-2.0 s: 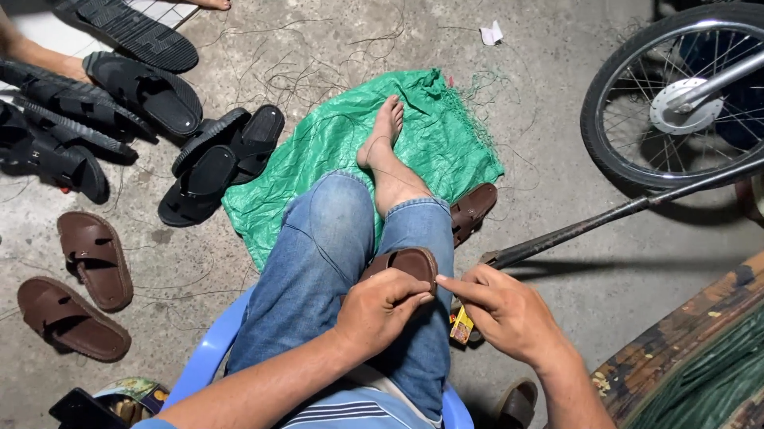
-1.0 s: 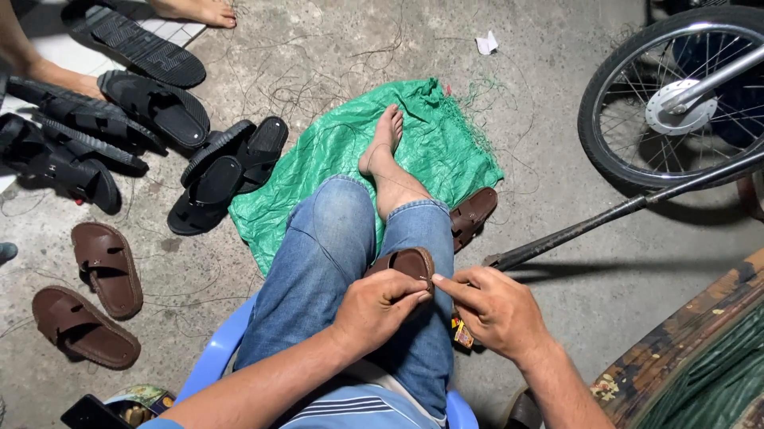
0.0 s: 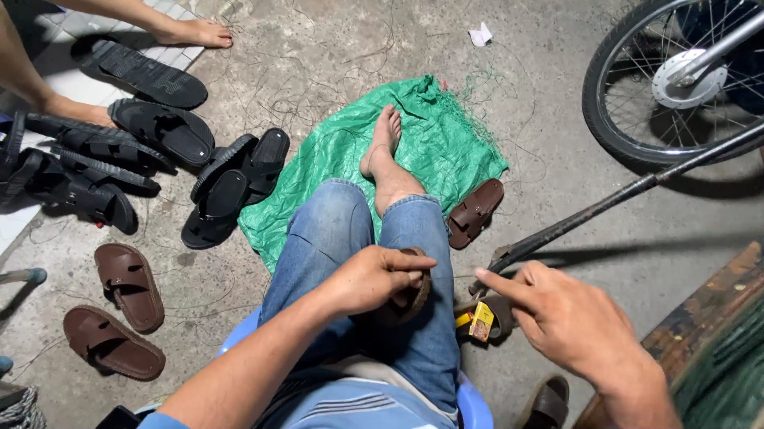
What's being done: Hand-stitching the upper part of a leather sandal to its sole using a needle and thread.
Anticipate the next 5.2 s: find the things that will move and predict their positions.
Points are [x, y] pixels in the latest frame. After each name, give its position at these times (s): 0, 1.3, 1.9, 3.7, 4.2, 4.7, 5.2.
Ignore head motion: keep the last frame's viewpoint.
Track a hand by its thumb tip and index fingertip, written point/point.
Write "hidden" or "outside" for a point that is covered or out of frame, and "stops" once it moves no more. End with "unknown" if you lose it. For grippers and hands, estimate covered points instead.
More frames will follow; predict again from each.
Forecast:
brown leather sandal: [401, 292] [391, 281] [396, 293] [391, 294] [389, 282] [387, 271] [400, 280]
stitching awl needle: [475, 276] hidden [468, 295] hidden hidden hidden [429, 308]
thin dark thread: hidden hidden hidden hidden hidden [297, 234] [311, 255]
left hand: [413, 277]/[434, 264] [403, 297]/[396, 265] [387, 303]/[394, 293] [407, 348]/[408, 313] unknown
right hand: [501, 313]/[462, 277] [634, 225]/[626, 212] [443, 293]/[439, 293] [422, 253]/[424, 243] [419, 107]/[438, 68] [489, 267]/[477, 239] [462, 337]/[433, 305]

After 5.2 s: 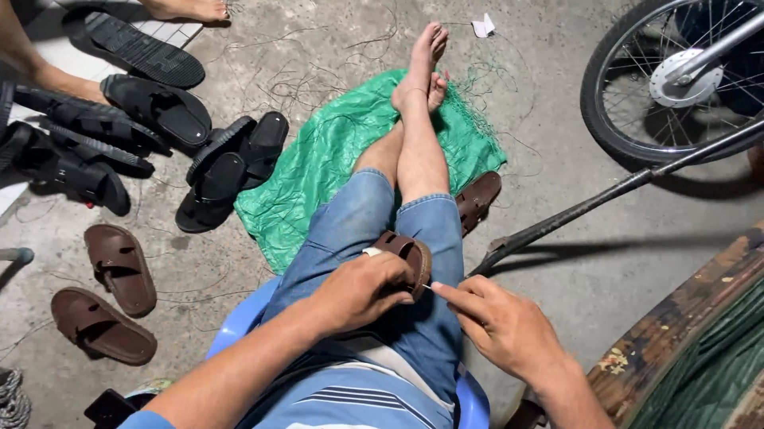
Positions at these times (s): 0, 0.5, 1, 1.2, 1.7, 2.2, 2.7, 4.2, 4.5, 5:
brown leather sandal: [402, 262] [407, 251] [408, 251] [409, 252] [411, 249] [409, 246] [412, 258] [407, 254] [403, 262] [402, 265]
stitching awl needle: [431, 288] [441, 271] [441, 272] [441, 274] [448, 270] [445, 264] [442, 273] hidden outside [459, 291]
thin dark thread: [316, 234] [330, 255] [331, 254] [331, 255] [332, 256] [328, 250] hidden [404, 279] [413, 283] [426, 290]
left hand: [414, 300]/[408, 282] [425, 279]/[424, 273] [425, 280]/[425, 275] [427, 281]/[426, 275] [438, 277]/[439, 271] [436, 273]/[436, 267] [389, 286]/[392, 280] [406, 280]/[414, 246] [395, 259]/[401, 260] [390, 287]/[398, 295]
right hand: [462, 317]/[435, 285] [470, 303]/[446, 269] [472, 302]/[443, 269] [473, 305]/[442, 270] [462, 302]/[452, 267] [472, 289]/[447, 261] [477, 305]/[448, 270] [419, 283]/[412, 271] [549, 261]/[564, 250] [435, 282]/[431, 279]

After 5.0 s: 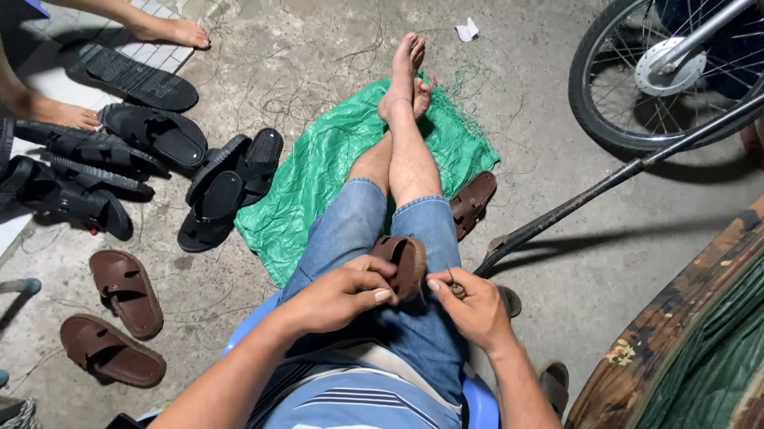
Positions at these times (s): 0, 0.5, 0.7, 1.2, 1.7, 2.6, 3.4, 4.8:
brown leather sandal: [398, 267] [404, 259] [401, 262] [394, 264] [397, 257] [403, 250] [402, 253] [399, 256]
stitching awl needle: [456, 288] [457, 283] [467, 286] [436, 271] [426, 272] [441, 265] hidden hidden
thin dark thread: [424, 290] [428, 277] [432, 281] hidden hidden hidden hidden [398, 280]
left hand: [388, 290]/[396, 297] [413, 272]/[412, 265] [410, 275]/[412, 259] [295, 223]/[293, 204] [413, 283]/[411, 274] [435, 280]/[433, 275] [420, 281]/[446, 263] [396, 278]/[404, 238]
right hand: [432, 282]/[428, 279] [440, 284]/[430, 279] [445, 287]/[436, 285] [460, 296]/[437, 270] [462, 295]/[428, 268] [460, 295]/[444, 266] [459, 310]/[439, 274] [411, 284]/[403, 275]

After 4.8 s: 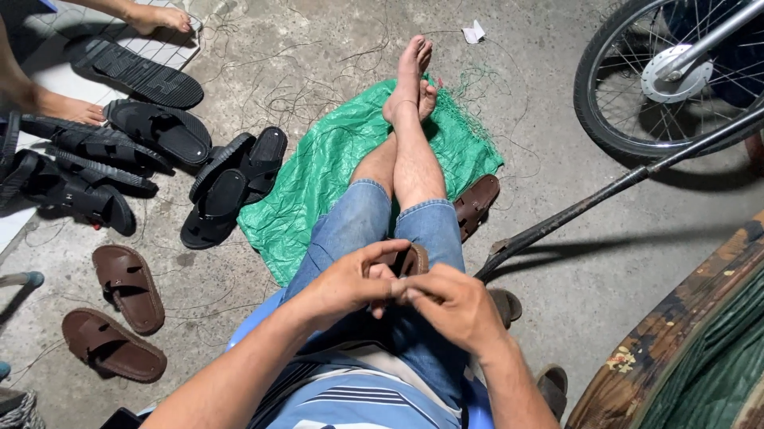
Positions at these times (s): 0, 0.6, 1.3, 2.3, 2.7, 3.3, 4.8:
brown leather sandal: [403, 265] [397, 271] [406, 273] [403, 265] [400, 263] [404, 258] [420, 272]
stitching awl needle: hidden [508, 287] [467, 300] [434, 279] [432, 277] [439, 276] [444, 278]
thin dark thread: [402, 288] [443, 285] hidden hidden [334, 249] [334, 249] hidden
left hand: [401, 287]/[409, 247] [384, 297]/[398, 294] [413, 286]/[420, 272] [418, 292]/[414, 275] [420, 290]/[419, 284] [430, 287]/[428, 283] [432, 273]/[435, 269]
right hand: [415, 292]/[407, 283] [502, 287]/[511, 246] [454, 305]/[433, 297] [465, 302]/[436, 278] [469, 303]/[434, 275] [464, 302]/[442, 276] [463, 303]/[446, 279]

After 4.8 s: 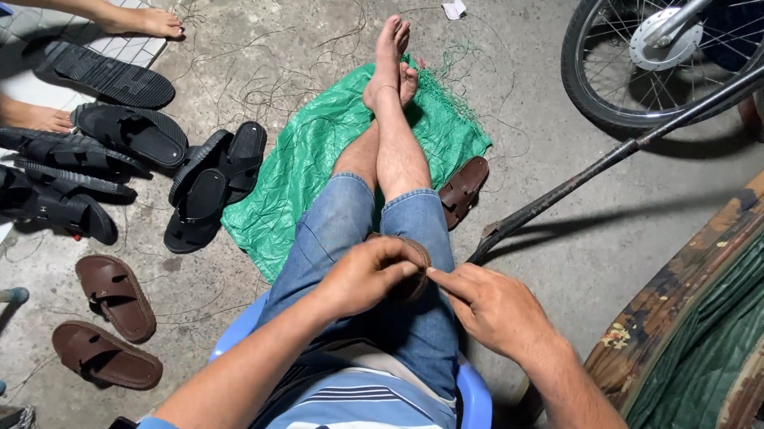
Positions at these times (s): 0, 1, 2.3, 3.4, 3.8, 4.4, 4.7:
brown leather sandal: [401, 267] [387, 263] [380, 267] [387, 260] [383, 255] [381, 269] [383, 262]
stitching awl needle: [427, 272] [454, 275] hidden [446, 274] [442, 289] [438, 284] [416, 286]
left hand: [413, 268]/[416, 263] [395, 288]/[406, 245] [369, 290]/[381, 285] [404, 291]/[400, 243] [401, 309]/[400, 262] [244, 223]/[229, 224] [391, 303]/[389, 284]
right hand: [448, 296]/[429, 272] [433, 269]/[432, 276] [635, 220]/[619, 213] [419, 272]/[420, 278] [417, 294]/[420, 303] [466, 307]/[445, 274] [450, 309]/[419, 285]

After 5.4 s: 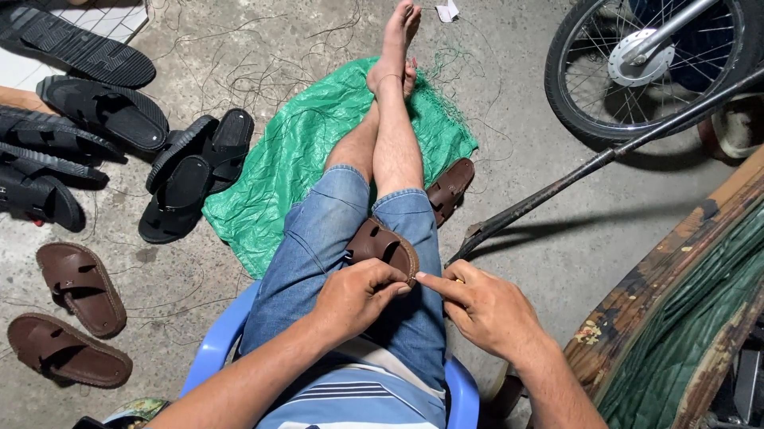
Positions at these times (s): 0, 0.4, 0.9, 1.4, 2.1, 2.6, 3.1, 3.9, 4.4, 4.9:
stitching awl needle: [418, 278] [423, 278] [425, 274] [421, 273] [421, 276] [452, 287] [444, 284] [432, 280] [453, 277] [444, 289]
thin dark thread: [313, 245] [314, 249] [314, 250] [313, 251] hidden hidden hidden hidden [420, 272] [415, 288]
left hand: [406, 287]/[404, 282] [414, 288]/[411, 282] [420, 286]/[416, 282] [419, 285]/[420, 279] [400, 269]/[407, 259] [405, 273]/[426, 262] [387, 301]/[396, 249] [370, 292]/[377, 290] [366, 296]/[387, 301] [394, 265]/[401, 254]
right hand: [453, 301]/[419, 276] [459, 303]/[425, 276] [448, 303]/[427, 273] [442, 288]/[426, 273] [439, 299]/[427, 275] [449, 302]/[441, 269] [419, 290]/[402, 278] [429, 286]/[428, 265] [429, 280]/[427, 281] [421, 286]/[418, 289]

